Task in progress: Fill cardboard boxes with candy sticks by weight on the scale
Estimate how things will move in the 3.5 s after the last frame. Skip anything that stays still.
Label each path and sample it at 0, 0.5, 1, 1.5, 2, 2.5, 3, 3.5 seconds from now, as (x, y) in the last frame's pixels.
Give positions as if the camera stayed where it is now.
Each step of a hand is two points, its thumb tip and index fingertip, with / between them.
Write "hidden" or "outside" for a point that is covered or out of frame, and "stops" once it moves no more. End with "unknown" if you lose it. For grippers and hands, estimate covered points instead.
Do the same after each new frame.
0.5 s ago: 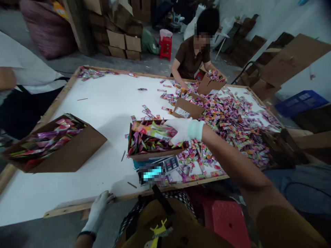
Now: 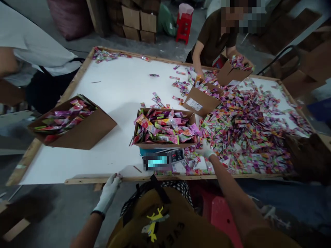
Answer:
handful of pink and green candy sticks: hidden (207, 143) (218, 102) (262, 113) (262, 115) (242, 121) (240, 129) (229, 141)
right hand: (191, 148)/(198, 138) (207, 147)/(205, 146) (201, 113)/(201, 118) (240, 117)/(238, 118) (237, 125)/(231, 125) (207, 136)/(197, 136) (209, 139)/(205, 139) (219, 146)/(219, 145)

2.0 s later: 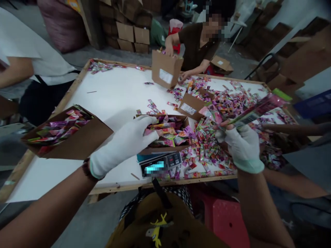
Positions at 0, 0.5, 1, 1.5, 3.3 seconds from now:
handful of pink and green candy sticks: (243, 116) (223, 121) (224, 129) (222, 142) hidden
left hand: (159, 130)/(159, 123) (176, 131)/(173, 138) (184, 132)/(187, 135) (170, 142)/(172, 138) (115, 142)/(113, 137)
right hand: (224, 125)/(219, 126) (195, 136)/(189, 137) (198, 139)/(196, 140) (214, 147)/(213, 146) (191, 154)/(190, 154)

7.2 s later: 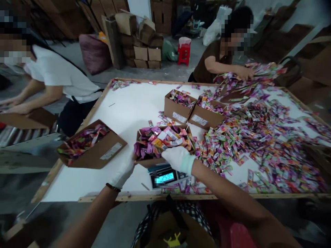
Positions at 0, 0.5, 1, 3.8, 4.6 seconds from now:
handful of pink and orange candy sticks: hidden hidden hidden (190, 106) (194, 111)
right hand: (167, 161)/(164, 162) (165, 147)/(166, 124) (164, 140)/(160, 132) (181, 109)/(176, 103) (194, 98)/(185, 105)

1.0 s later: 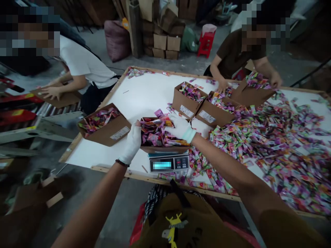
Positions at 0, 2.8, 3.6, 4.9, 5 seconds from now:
handful of pink and orange candy sticks: hidden (188, 96) (190, 102) (221, 123) (217, 121)
left hand: (139, 122)/(143, 122) (176, 115)/(170, 113) (181, 123)/(178, 124) (162, 121)/(163, 123) (173, 122)/(173, 126)
right hand: (163, 128)/(161, 121) (177, 97)/(176, 92) (189, 87)/(184, 95) (222, 108)/(218, 115) (216, 107)/(211, 115)

